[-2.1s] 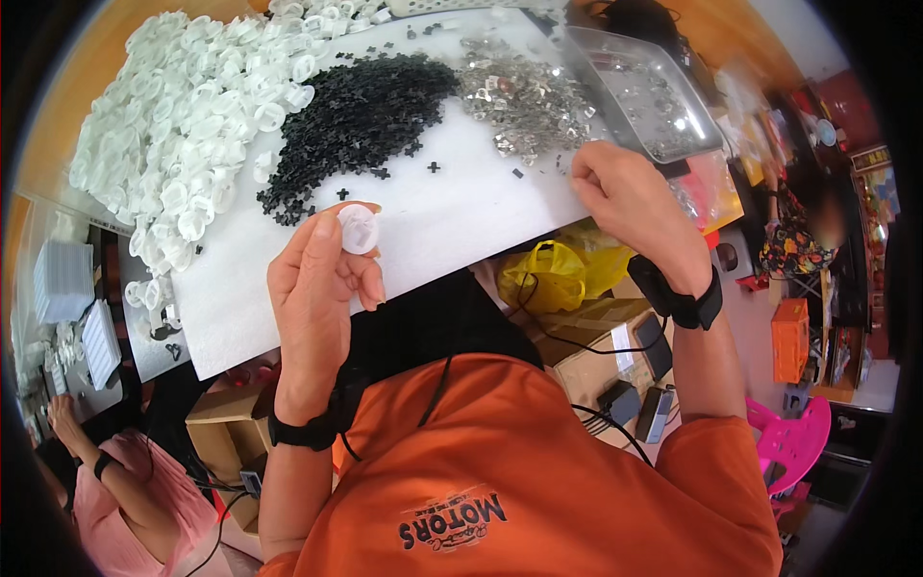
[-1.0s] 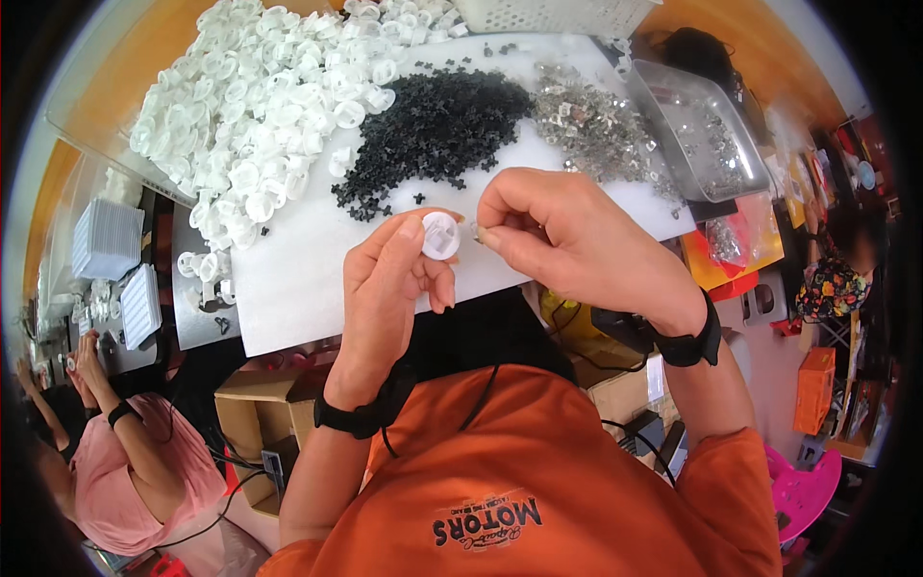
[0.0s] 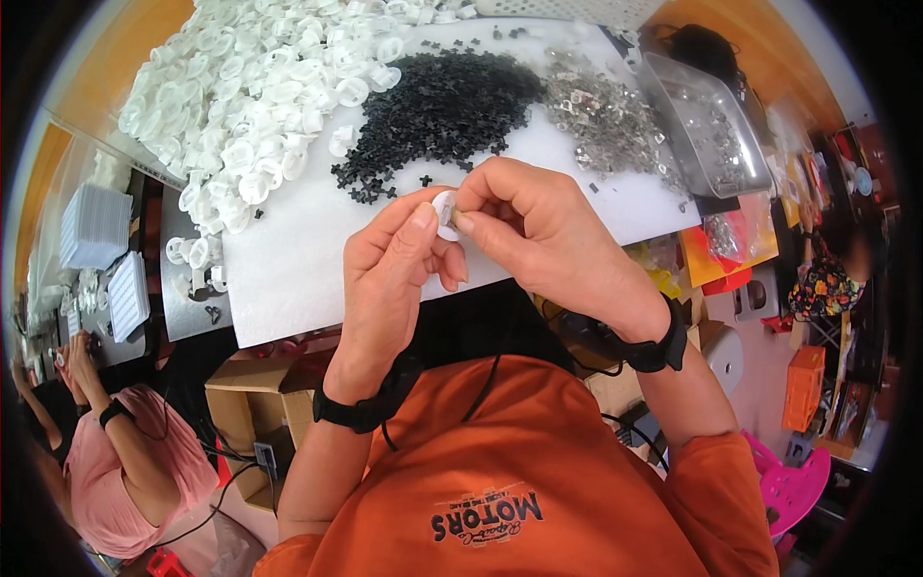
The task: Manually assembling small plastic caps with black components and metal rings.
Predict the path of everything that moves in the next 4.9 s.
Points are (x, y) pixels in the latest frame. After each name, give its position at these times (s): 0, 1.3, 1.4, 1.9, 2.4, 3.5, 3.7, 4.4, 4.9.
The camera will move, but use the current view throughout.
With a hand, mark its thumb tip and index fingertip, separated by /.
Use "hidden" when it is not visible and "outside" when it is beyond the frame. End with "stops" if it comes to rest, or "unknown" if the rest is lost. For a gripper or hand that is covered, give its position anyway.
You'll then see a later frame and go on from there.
left hand: (421, 207)/(455, 193) (436, 218)/(453, 184) (440, 220)/(454, 186) (442, 226)/(452, 191) (443, 231)/(445, 192) (429, 218)/(449, 188) (435, 221)/(450, 190) (423, 216)/(452, 191) (421, 217)/(452, 190)
right hand: (471, 217)/(480, 220) (472, 224)/(472, 224) (470, 221)/(475, 226) (472, 221)/(472, 228) (460, 225)/(458, 229) (466, 226)/(464, 222) (458, 221)/(459, 231) (537, 167)/(529, 167) (546, 175)/(543, 173)

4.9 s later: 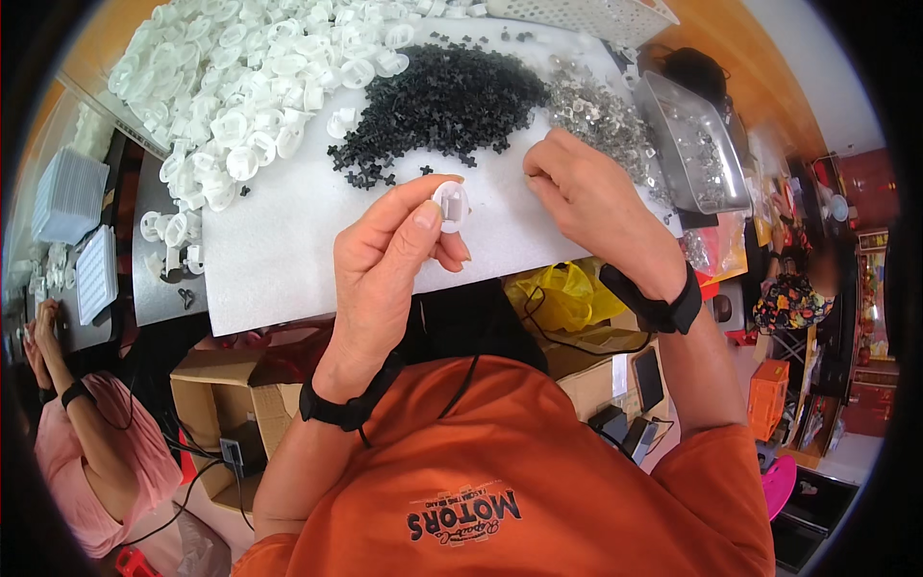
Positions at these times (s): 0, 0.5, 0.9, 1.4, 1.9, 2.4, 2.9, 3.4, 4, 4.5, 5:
white round plastic cap: (450, 206) (449, 206) (449, 210) (454, 217) (452, 223) (449, 222) (453, 235) (464, 227) (472, 231) stops
small silver metal clip: (450, 209) (450, 208) (446, 210) (450, 218) (451, 226) (448, 222) (447, 236) (465, 233) (474, 237) stops
small black cross-shaped piece: hidden hidden hidden (504, 194) (450, 206) (452, 211) (455, 216) (456, 220) (466, 223) stops
left hand: (425, 207)/(454, 182) (428, 204)/(455, 182) (415, 192)/(460, 194) (421, 183)/(468, 214) (412, 172)/(454, 230) (416, 164)/(454, 228) (425, 177)/(472, 225) (439, 198)/(475, 203) (452, 232)/(488, 218) (463, 227)/(489, 227) (463, 220)/(486, 224)
right hand: (542, 177)/(540, 175) (567, 196)/(576, 197) (545, 189)/(550, 184) (514, 183)/(513, 200) (467, 193)/(481, 205) (465, 199)/(465, 187) (446, 218)/(450, 203) (473, 214)/(499, 242) (488, 219)/(515, 244) (486, 224)/(509, 246) (485, 221)/(494, 242)

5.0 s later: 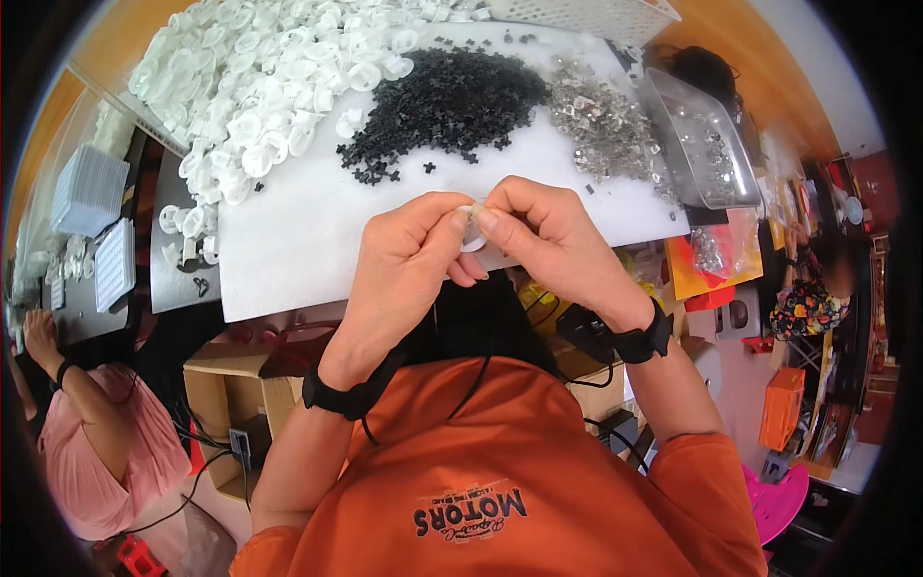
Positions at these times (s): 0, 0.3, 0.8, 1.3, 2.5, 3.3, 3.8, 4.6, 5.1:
white round plastic cap: hidden hidden hidden hidden (445, 29) (433, 81) (427, 83) (446, 92) (447, 86)
left hand: (462, 215)/(486, 219) (459, 220)/(484, 202) (460, 228)/(486, 216) (467, 222)/(488, 222) (482, 230)/(489, 211) (483, 224)/(495, 209) (476, 218)/(482, 197) (470, 211)/(468, 179) (468, 209)/(465, 176)
right hand: (483, 215)/(493, 237) (490, 209)/(500, 234) (488, 218)/(501, 242) (488, 223)/(496, 239) (454, 37)/(447, 32) (439, 74)/(459, 72) (449, 74)/(455, 70) (462, 81)/(473, 89) (452, 92)/(474, 85)

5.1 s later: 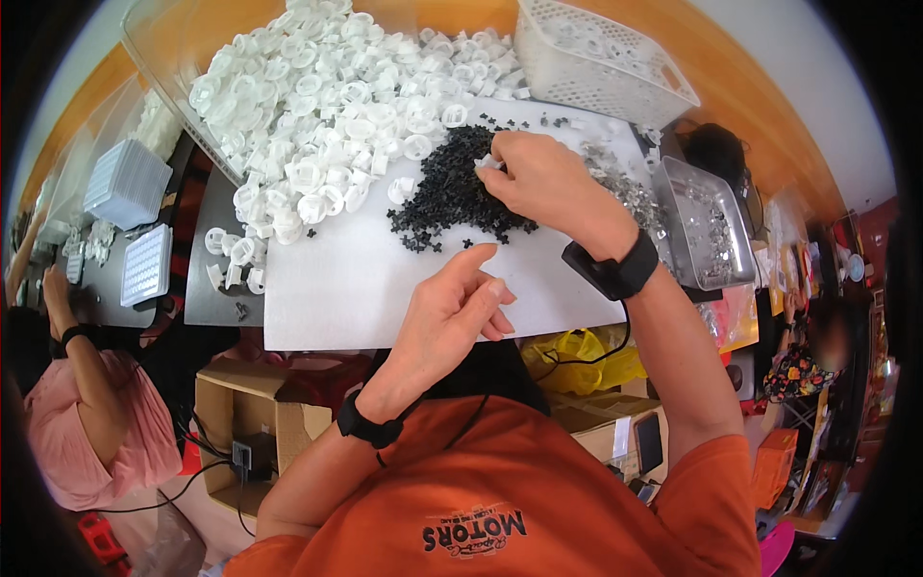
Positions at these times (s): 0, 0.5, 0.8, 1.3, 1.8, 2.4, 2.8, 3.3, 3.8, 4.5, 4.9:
white round plastic cap: (487, 164) (474, 264) (482, 266) (506, 274) (494, 297) (494, 287) stops
left hand: (498, 282)/(495, 250) (486, 265)/(492, 235) (480, 264)/(492, 247) (500, 280)/(508, 257) (481, 279)/(500, 273) (486, 287)/(499, 271) (488, 289)/(502, 275) (487, 285)/(503, 268) stops
right hand: (492, 171)/(511, 166) (483, 254)/(488, 267) (499, 262)/(509, 280) (516, 255)/(516, 271) (501, 277)/(502, 282) (617, 247)/(615, 245) (617, 247)/(610, 242) (610, 248)/(609, 245) (614, 244)/(611, 239) (617, 243)/(609, 238) (598, 232)/(594, 234)

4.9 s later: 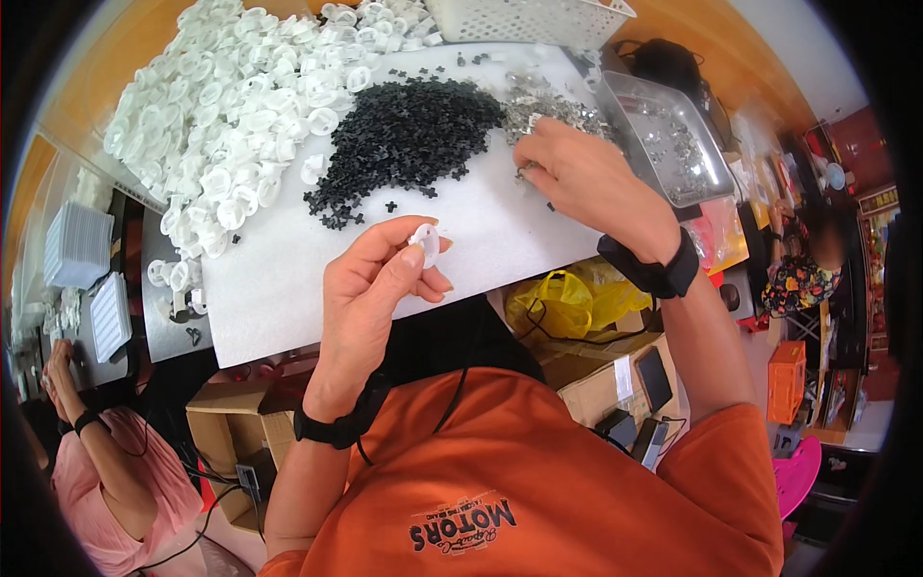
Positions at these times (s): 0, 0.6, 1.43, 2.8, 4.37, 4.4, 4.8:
small silver metal clip: hidden hidden (490, 192) (422, 243) (421, 247) (421, 247) hidden
left hand: (413, 248)/(434, 224) (408, 242)/(430, 220) (403, 241)/(425, 218) (393, 231)/(427, 220) (403, 236)/(429, 221) stops
right hand: (543, 164)/(540, 167) (541, 159)/(540, 163) (503, 193)/(507, 194) (449, 235)/(465, 235) (438, 252)/(443, 250) (437, 250)/(443, 250) (433, 248)/(434, 251)

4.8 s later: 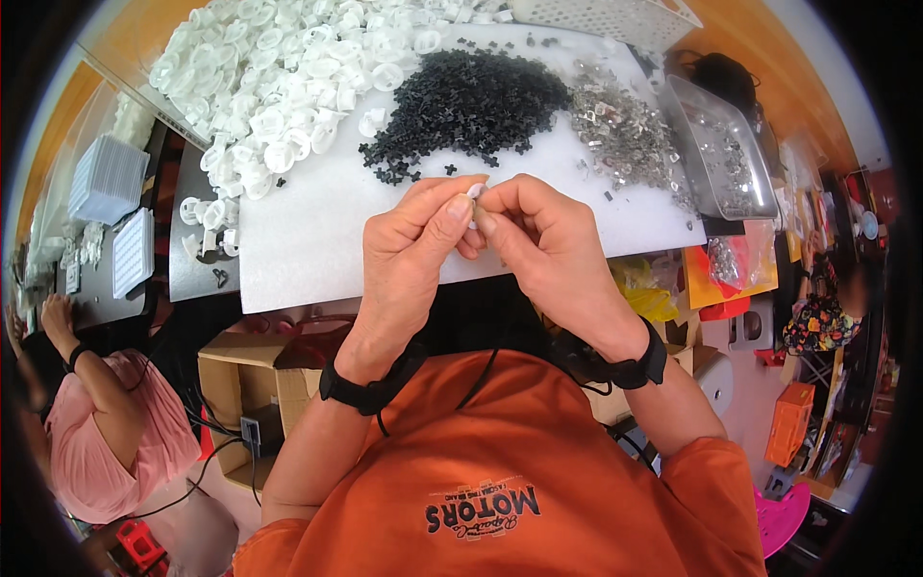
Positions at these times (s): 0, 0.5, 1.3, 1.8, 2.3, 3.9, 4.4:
white round plastic cap: (475, 201) (477, 200) (461, 212) (470, 213) (480, 229) hidden (465, 209)
small silver metal clip: hidden hidden hidden hidden (477, 231) hidden (463, 210)
left hand: (463, 201)/(484, 185) (471, 212)/(485, 188) (450, 212)/(469, 194) (459, 210)/(482, 196) (465, 218)/(490, 214) unknown
right hand: (490, 217)/(490, 221) (481, 219)/(487, 229) (473, 225)/(480, 226) (491, 225)/(493, 225) (526, 162)/(511, 157) (540, 176)/(527, 169) (529, 179)/(522, 175)

